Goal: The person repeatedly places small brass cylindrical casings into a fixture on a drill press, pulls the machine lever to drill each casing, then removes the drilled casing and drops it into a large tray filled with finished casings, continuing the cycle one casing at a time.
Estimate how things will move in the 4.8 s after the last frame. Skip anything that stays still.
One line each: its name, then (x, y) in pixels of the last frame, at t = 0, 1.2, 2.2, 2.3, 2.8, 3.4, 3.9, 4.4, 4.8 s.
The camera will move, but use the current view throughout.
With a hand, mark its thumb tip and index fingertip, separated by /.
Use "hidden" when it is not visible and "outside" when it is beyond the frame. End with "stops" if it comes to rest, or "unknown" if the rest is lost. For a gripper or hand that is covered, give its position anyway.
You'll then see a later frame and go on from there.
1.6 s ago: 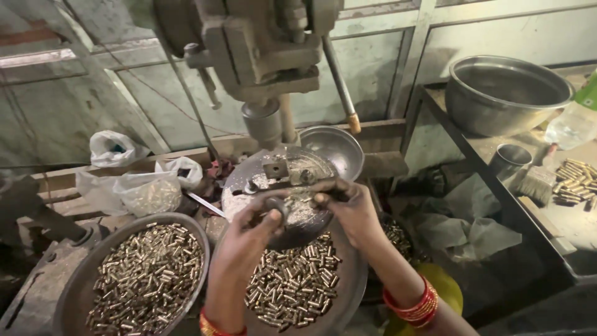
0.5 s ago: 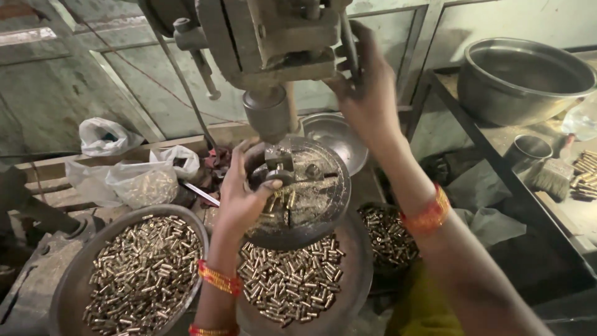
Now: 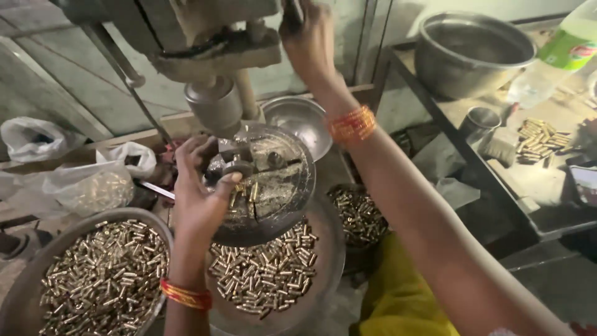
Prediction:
round metal casing holder: (237, 171) (218, 193) (234, 175) (233, 176) (239, 165) (238, 166) (235, 169) (221, 188) (247, 197)
drill press lever with orange tip: (293, 14) (305, 38) (305, 38) (305, 38) (305, 38) (303, 0) (302, 36) stops
small brass casing: hidden (344, 160) (242, 157) (239, 157) (238, 153) (239, 154) hidden hidden hidden
left hand: (240, 174)/(204, 138) (233, 198)/(230, 180) (240, 182)/(232, 166) (234, 181)/(227, 162) (240, 164)/(200, 126) (240, 173)/(213, 130) (237, 171)/(238, 151) (232, 196)/(230, 173) (248, 196)/(256, 180)
right hand: (286, 22)/(287, 6) (344, 163)/(338, 159) (291, 182)/(274, 163) (303, 183)/(279, 168) (298, 84)/(327, 41) (301, 15)/outside (353, 207)/(354, 204) (343, 177)/(342, 170) (283, 178)/(278, 170)

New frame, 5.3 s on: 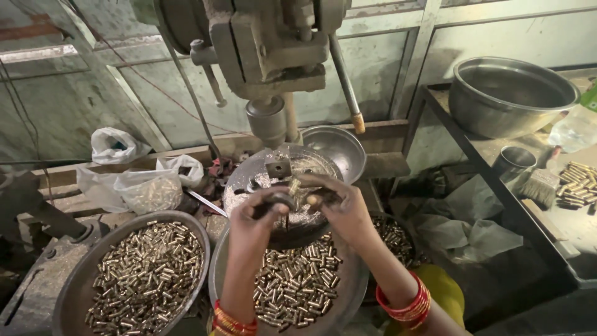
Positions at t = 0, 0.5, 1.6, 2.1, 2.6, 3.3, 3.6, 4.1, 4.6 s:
round metal casing holder: (281, 201) (281, 185) (270, 178) (269, 192) (271, 207) (274, 184) (274, 185) (282, 190) (277, 181)
drill press lever with orange tip: (347, 84) (347, 84) (347, 84) (347, 84) (347, 84) (347, 84) (347, 84) (354, 67) (351, 81)
small brass casing: (294, 187) (281, 175) hidden hidden hidden hidden hidden hidden hidden
small brass casing: hidden hidden hidden hidden (294, 198) (276, 173) (275, 174) (282, 179) hidden
left hand: (285, 209)/(284, 191) (272, 192)/(261, 160) (271, 181)/(276, 162) (276, 198)/(276, 180) (272, 207)/(279, 195) (268, 191)/(269, 174) (269, 193)/(259, 172) (286, 195)/(260, 155) (279, 185)/(264, 161)
right hand: (308, 199)/(302, 182) (354, 144)/(364, 126) (372, 233)/(371, 229) (373, 230)/(373, 221) (312, 200)/(303, 186) (331, 203)/(309, 188) (369, 141)/(357, 135) (338, 62)/(348, 40) (342, 151)/(344, 146)

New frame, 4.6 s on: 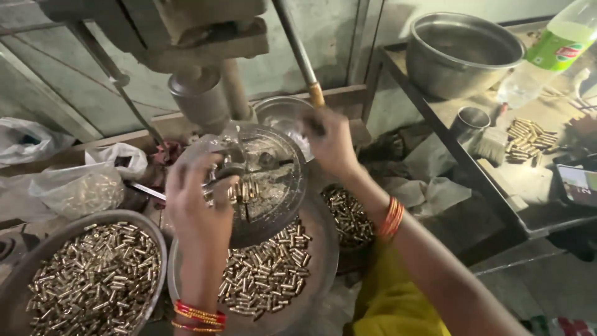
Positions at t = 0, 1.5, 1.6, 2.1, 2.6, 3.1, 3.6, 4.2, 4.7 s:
round metal casing holder: (229, 174) (245, 214) (243, 211) (232, 181) (241, 186) (235, 173) (230, 187) (242, 199) (247, 205)
drill press lever with orange tip: (298, 50) (298, 50) (298, 50) (298, 50) (306, 34) (302, 50) stops
small brass casing: hidden (261, 200) (258, 197) (230, 168) (241, 174) hidden hidden hidden hidden
small brass casing: hidden hidden hidden hidden hidden hidden hidden (295, 173) (261, 195)
left hand: (231, 177)/(209, 152) (248, 217)/(253, 195) (246, 213)/(249, 192) (226, 185)/(211, 169) (243, 189)/(208, 148) (231, 182)/(213, 155) (232, 191)/(235, 168) (251, 207)/(251, 187) (245, 203)/(254, 191)
right hand: (301, 128)/(303, 123) (272, 188)/(264, 184) (272, 189)/(261, 184) (300, 169)/(292, 157) (289, 30)/(302, 1) (308, 112)/(304, 110) (344, 211)/(343, 209) (310, 172)/(307, 164) (279, 189)/(271, 181)

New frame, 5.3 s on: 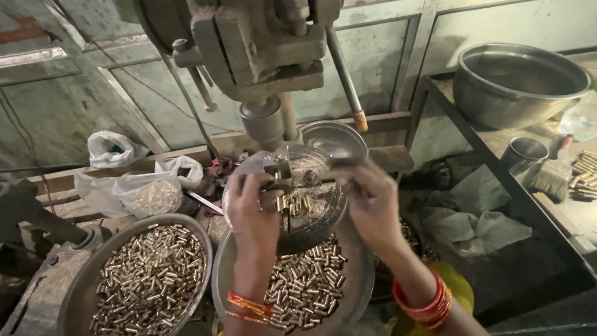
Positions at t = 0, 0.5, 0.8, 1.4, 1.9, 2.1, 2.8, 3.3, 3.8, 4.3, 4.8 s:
round metal casing holder: (278, 185) (287, 193) (278, 179) (272, 180) (267, 195) (260, 208) (293, 209) (269, 186) (278, 179) (280, 187) (267, 181)
drill press lever with orange tip: (346, 79) (356, 70) (341, 52) (340, 73) (340, 73) (340, 73) (340, 73) (340, 73) (340, 73) (345, 45) (335, 74)
small brass casing: (278, 175) (287, 183) hidden hidden hidden hidden hidden hidden hidden hidden hidden
small brass casing: hidden hidden hidden hidden hidden hidden (309, 200) (273, 171) (278, 169) (281, 176) hidden
left hand: (270, 190)/(265, 177) (290, 195)/(262, 157) (283, 183)/(256, 150) (273, 187)/(277, 166) (278, 200)/(275, 183) (268, 213)/(265, 194) (296, 213)/(301, 196) (266, 192)/(265, 176) (280, 183)/(254, 144) (281, 188)/(257, 152) (266, 184)/(266, 165)
right hand: (343, 180)/(332, 171) (339, 63)/(347, 43) (347, 49)/(351, 35) (387, 228)/(388, 222) (379, 227)/(378, 220) (382, 223)/(385, 219) (321, 197)/(317, 190) (326, 196)/(316, 181) (341, 102)/(355, 63) (326, 50)/(338, 21) (363, 204)/(362, 194)

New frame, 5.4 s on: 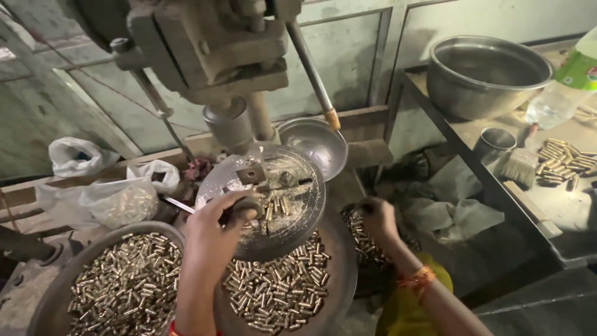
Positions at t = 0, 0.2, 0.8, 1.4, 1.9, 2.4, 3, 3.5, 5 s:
round metal casing holder: (245, 207) (240, 215) (250, 201) (254, 188) (257, 192) (259, 189) (250, 214) (272, 218) (264, 198)
drill press lever with orange tip: (312, 75) (312, 75) (312, 75) (312, 75) (325, 51) (319, 78) (319, 78) (319, 78) (341, 49)
small brass casing: hidden (330, 189) (262, 187) (256, 178) (258, 181) hidden hidden hidden hidden
small brass casing: hidden hidden hidden hidden hidden hidden hidden (292, 205) (266, 187)
left hand: (253, 214)/(252, 193) (249, 222)/(249, 199) (255, 209)/(254, 193) (252, 192)/(225, 158) (261, 194)/(230, 157) (264, 194)/(259, 175) (264, 223)/(258, 201) (274, 222)/(279, 202) (271, 202)/(238, 161)
right hand: (363, 212)/(361, 205) (339, 188)/(336, 181) (284, 203)/(274, 184) (327, 124)/(336, 99) (316, 46)/(324, 39) (344, 189)/(341, 183) (364, 229)/(362, 221) (306, 197)/(303, 191) (324, 41)/(333, 23)

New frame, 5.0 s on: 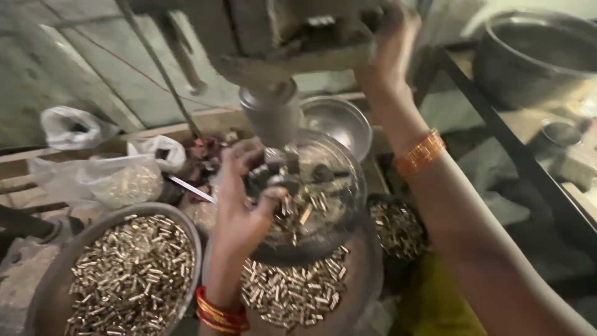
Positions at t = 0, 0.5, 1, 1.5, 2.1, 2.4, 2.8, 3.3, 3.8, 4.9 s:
round metal casing holder: (279, 185) (281, 173) (272, 183) (265, 199) (276, 204) (269, 182) (278, 170) (278, 180) (276, 173) (251, 197)
drill press lever with orange tip: (375, 21) (359, 50) (359, 50) (359, 50) (359, 50) (359, 50) (359, 50) (356, 21) (357, 41) (357, 41)
small brass casing: hidden hidden hidden (342, 175) (291, 196) (275, 166) (279, 158) (279, 166) hidden hidden
left hand: (286, 189)/(252, 143) (284, 178)/(282, 157) (271, 189)/(281, 168) (278, 207)/(277, 183) (278, 205)/(282, 186) (272, 192)/(266, 172) (269, 176)/(244, 144) (279, 187)/(249, 137) (281, 180)/(281, 155) (262, 202)/(258, 183)
right hand: (353, 12)/outside (359, 152)/(359, 150) (366, 215)/(364, 212) (357, 172)/(352, 165) (302, 188)/(297, 180) (313, 186)/(305, 164) (373, 144)/(367, 121) (348, 16)/(350, 1) (355, 187)/(356, 181) (381, 200)/(383, 179)

